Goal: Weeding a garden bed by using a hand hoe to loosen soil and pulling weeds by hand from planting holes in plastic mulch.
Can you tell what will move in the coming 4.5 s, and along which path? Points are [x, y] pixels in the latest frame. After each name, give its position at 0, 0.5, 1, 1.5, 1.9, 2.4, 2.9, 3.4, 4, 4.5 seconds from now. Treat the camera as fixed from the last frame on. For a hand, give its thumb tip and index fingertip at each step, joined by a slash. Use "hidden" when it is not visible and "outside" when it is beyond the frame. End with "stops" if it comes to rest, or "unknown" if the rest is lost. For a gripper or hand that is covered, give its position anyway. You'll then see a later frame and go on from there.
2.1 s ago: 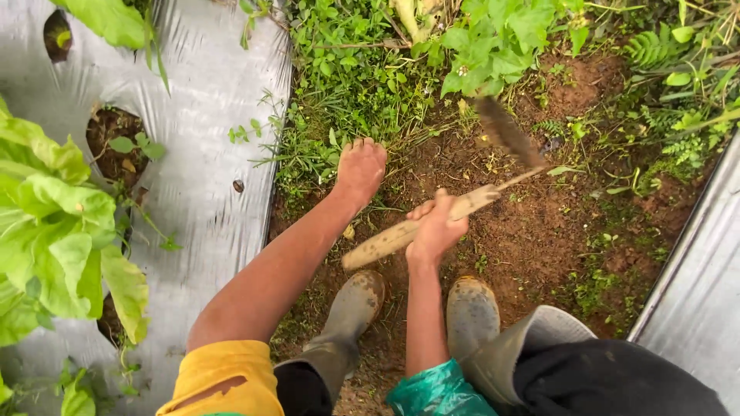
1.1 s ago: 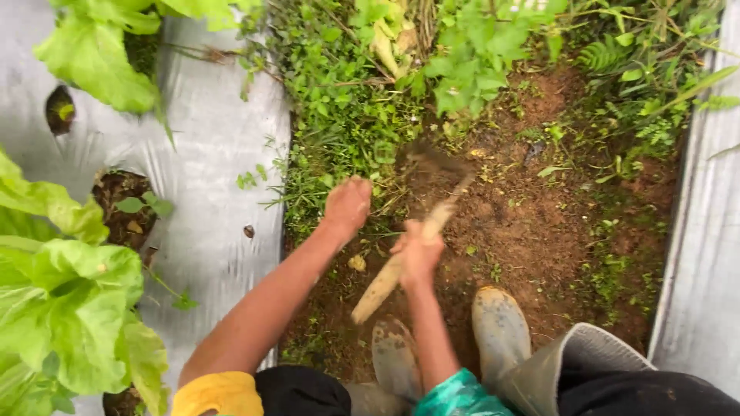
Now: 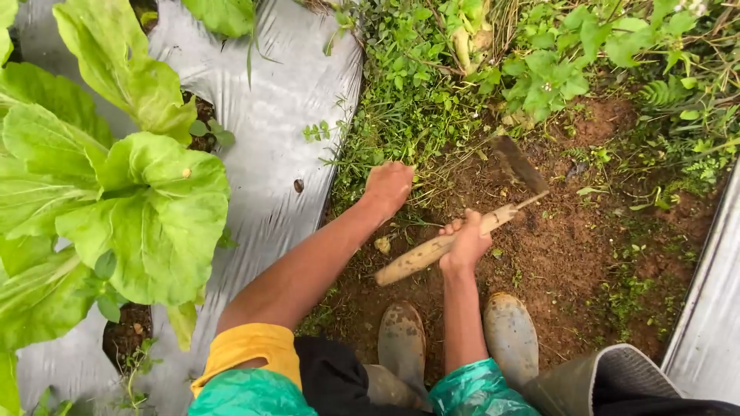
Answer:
hand hoe with wooden handle: [488, 223] [473, 223] [471, 217] [458, 222] [445, 228] [460, 219] [454, 226] [436, 223] [460, 215] [453, 221]
left hand: [400, 181]/[399, 188] [385, 189]/[385, 198] [380, 203]/[381, 203] [434, 196]/[443, 179] [388, 220]/[408, 200] [398, 213]/[407, 202] [405, 213]/[411, 204] [403, 209]/[391, 170] [389, 212]/[384, 189] [383, 229]/[391, 201]
right hand: [466, 209]/[466, 218] [446, 217]/[445, 220] [446, 217]/[445, 218] [435, 227]/[432, 229] [425, 234]/[424, 238] [438, 226]/[435, 228] [435, 232]/[433, 233] [419, 233]/[415, 236] [433, 219]/[432, 224] [427, 227]/[427, 232]

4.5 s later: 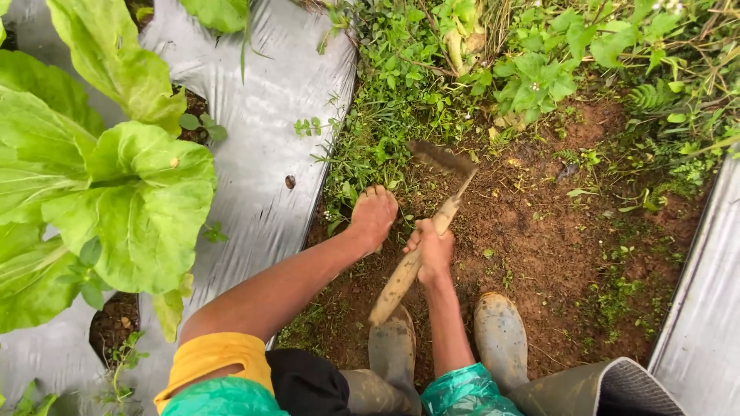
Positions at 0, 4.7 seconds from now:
hand hoe with wooden handle: [442, 217] [419, 242]
left hand: [373, 226]/[383, 199] [369, 222]/[376, 226]

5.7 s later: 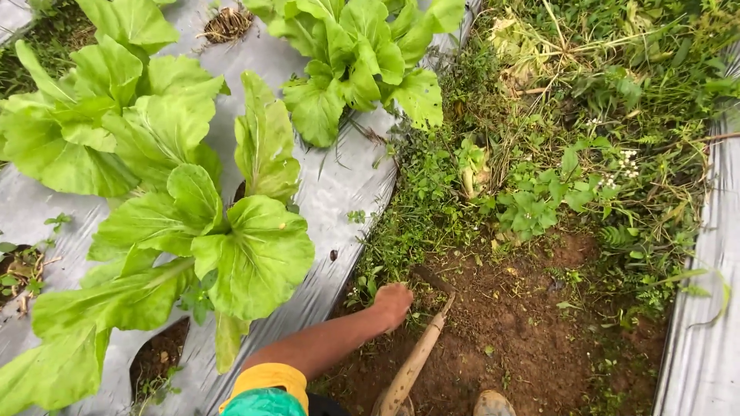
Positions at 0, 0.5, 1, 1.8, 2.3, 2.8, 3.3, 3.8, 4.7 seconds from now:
hand hoe with wooden handle: [431, 333] [431, 333] [431, 333] [431, 336] [444, 312] [435, 298] [430, 301] [435, 303] [419, 302]
left hand: [397, 308]/[394, 306] [396, 311]/[394, 306] [396, 310]/[396, 305] [393, 311]/[397, 312] [396, 297]/[406, 249] [379, 286]/[400, 270] [383, 300]/[393, 279] [388, 297]/[400, 277] [390, 282]/[391, 269]

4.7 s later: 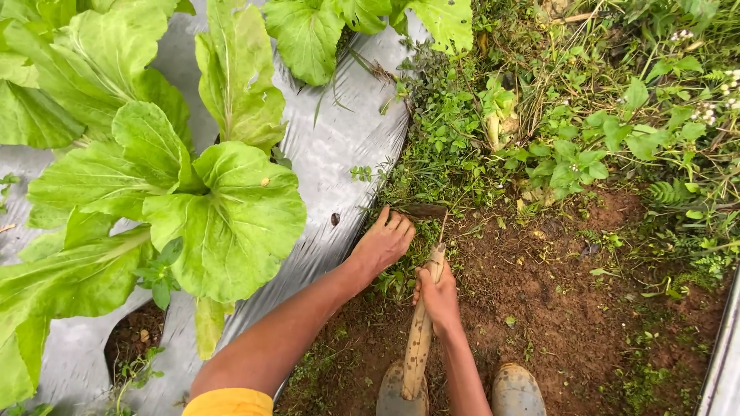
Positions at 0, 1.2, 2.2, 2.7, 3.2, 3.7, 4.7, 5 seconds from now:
hand hoe with wooden handle: [435, 266] [428, 263] [447, 264] [427, 263] [452, 258] [431, 264] [448, 273] [444, 272]
left hand: [400, 243]/[401, 229] [376, 238]/[379, 229] [379, 239]/[383, 228] [380, 240]/[384, 230] [379, 237]/[384, 233] [374, 233]/[382, 233] [365, 244]/[399, 214] [372, 231]/[380, 221]
right hand: [420, 273]/[420, 269] [423, 270]/[422, 269] [426, 272]/[431, 265] [414, 274]/[417, 266] [430, 267]/[433, 259] [421, 274]/[426, 266] stops

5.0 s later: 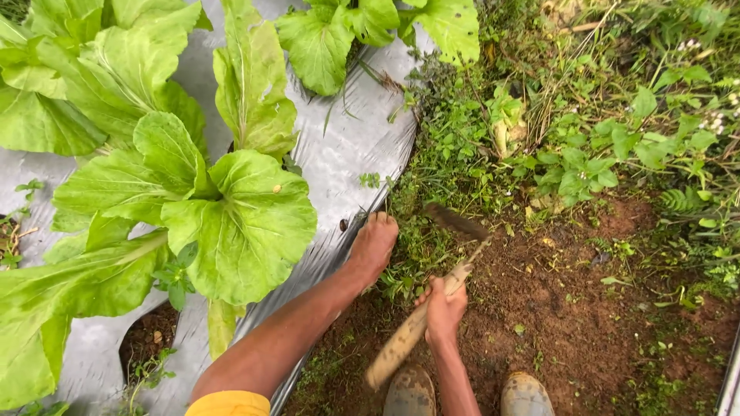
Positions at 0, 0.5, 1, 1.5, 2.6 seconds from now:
hand hoe with wooden handle: [452, 282] [428, 283] [428, 281] [442, 286] [446, 291]
left hand: [381, 239]/[388, 229] [381, 227]/[388, 236] [378, 228]/[386, 234] [380, 237]/[399, 210] [383, 232]/[382, 236]
right hand: [432, 283]/[435, 280] [410, 286]/[411, 290] [412, 288]/[414, 284] [416, 288]/[419, 287] [421, 287]/[424, 286]

